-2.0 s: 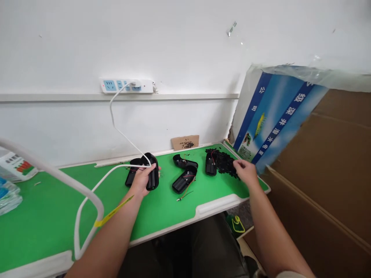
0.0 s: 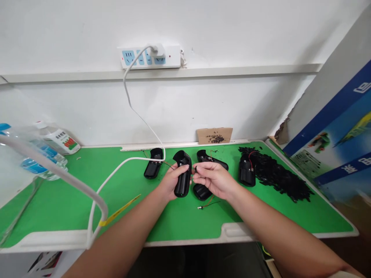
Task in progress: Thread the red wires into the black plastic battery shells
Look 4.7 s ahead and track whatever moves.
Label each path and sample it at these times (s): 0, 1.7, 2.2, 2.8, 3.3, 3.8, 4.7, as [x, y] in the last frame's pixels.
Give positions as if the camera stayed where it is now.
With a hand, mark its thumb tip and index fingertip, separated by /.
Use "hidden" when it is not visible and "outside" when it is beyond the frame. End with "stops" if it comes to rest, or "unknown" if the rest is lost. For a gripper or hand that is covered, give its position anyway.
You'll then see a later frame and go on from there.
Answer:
black plastic battery shell: [183, 174] [187, 180] [185, 185] [184, 179] [184, 176] [182, 174] [172, 171]
left hand: [190, 166]/[189, 166] [196, 172]/[190, 169] [195, 176]/[190, 174] [190, 170]/[186, 168] [190, 172]/[186, 163] [188, 174]/[184, 162] [178, 167]/[170, 155]
right hand: [197, 169]/[194, 167] [198, 172]/[197, 171] [194, 178]/[192, 184] [194, 171]/[189, 178] [195, 169]/[187, 166] [197, 168]/[187, 162] [215, 166]/[215, 156]

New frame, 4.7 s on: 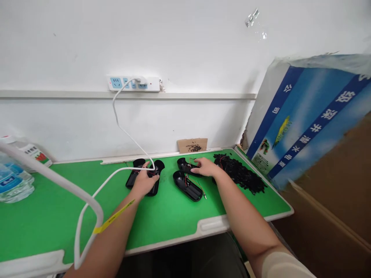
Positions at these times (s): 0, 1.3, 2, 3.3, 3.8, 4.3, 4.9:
black plastic battery shell: [154, 178] [144, 174] stops
black plastic battery shell: [190, 168] [166, 169] [166, 170] [172, 179] [167, 177] [163, 176] [164, 178]
left hand: [160, 174]/[153, 164] [169, 177]/[158, 163] [168, 173]/[167, 165] [175, 182]/[172, 164] [171, 175]/[170, 167] [168, 174]/[166, 167] [174, 179]/[169, 166]
right hand: [192, 171]/[193, 163] [172, 178]/[172, 169] [170, 178]/[168, 173] [171, 175]/[172, 177] [179, 168]/[177, 167] [177, 166]/[174, 170] [177, 176]/[169, 170]

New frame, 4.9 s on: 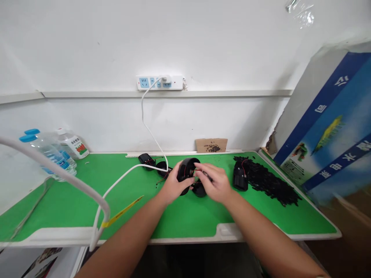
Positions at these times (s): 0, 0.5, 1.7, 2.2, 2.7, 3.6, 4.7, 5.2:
right hand: [199, 174]/[191, 168] [171, 178]/[166, 156] [256, 190]/[255, 189] [243, 181]/[242, 177] [196, 170]/[196, 168] [197, 174]/[196, 173] [196, 174]/[195, 176] [196, 174]/[195, 176]

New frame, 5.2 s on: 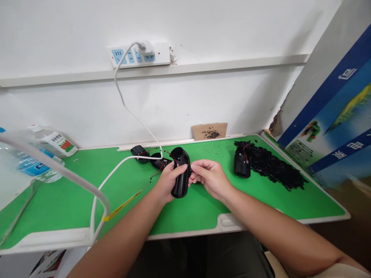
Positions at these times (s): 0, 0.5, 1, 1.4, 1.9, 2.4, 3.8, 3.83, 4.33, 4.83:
black plastic battery shell: [180, 172] [181, 173] [181, 172] [181, 173] [182, 174] [182, 175] [185, 183] [185, 183] [173, 166] [169, 167]
left hand: [188, 165]/[186, 166] [190, 166]/[188, 167] [188, 165]/[185, 165] [189, 165]/[186, 166] [190, 166]/[187, 166] [191, 167]/[190, 168] [195, 174]/[192, 174] [195, 173]/[192, 173] [182, 166]/[175, 155] [181, 168]/[170, 152]
right hand: [192, 167]/[191, 168] [191, 167]/[192, 167] [191, 167]/[191, 168] [191, 166]/[191, 169] [190, 168]/[192, 169] [189, 170]/[190, 175] [191, 175]/[192, 185] [191, 174]/[191, 184] [199, 161]/[188, 160] [204, 153]/[195, 154]

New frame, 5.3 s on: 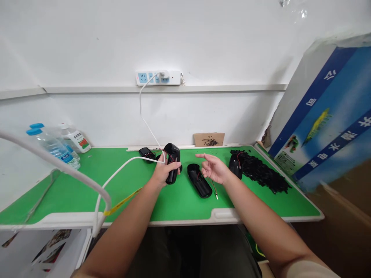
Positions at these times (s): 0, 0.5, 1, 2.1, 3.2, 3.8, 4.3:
black plastic battery shell: [172, 164] [164, 160] [149, 178] [141, 186] stops
black plastic battery shell: [199, 181] [199, 181] [202, 181] [198, 175] [196, 182] [192, 182] [192, 180]
left hand: [181, 164]/[174, 152] [175, 158]/[167, 155] [156, 177]/[152, 169] [201, 175]/[195, 159] [200, 182]/[192, 159] [198, 181]/[190, 159] [197, 180]/[189, 158]
right hand: [203, 154]/[197, 156] [199, 159]/[199, 155] [198, 164]/[196, 164] [199, 161]/[197, 157] [201, 174]/[197, 172] [202, 171]/[200, 173] [201, 175]/[205, 165]

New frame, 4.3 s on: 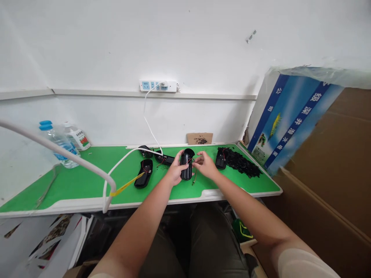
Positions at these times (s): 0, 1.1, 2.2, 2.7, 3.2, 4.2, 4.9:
left hand: [190, 166]/[184, 151] [189, 164]/[184, 149] [190, 166]/[185, 150] [191, 167]/[186, 151] [191, 164]/[185, 151] [190, 162]/[181, 150] [186, 163]/[175, 147]
right hand: [193, 164]/[197, 156] [197, 159]/[202, 153] [192, 159]/[191, 162] [189, 158]/[188, 160] [191, 157]/[189, 159] [196, 163]/[195, 160] [189, 163]/[190, 159]

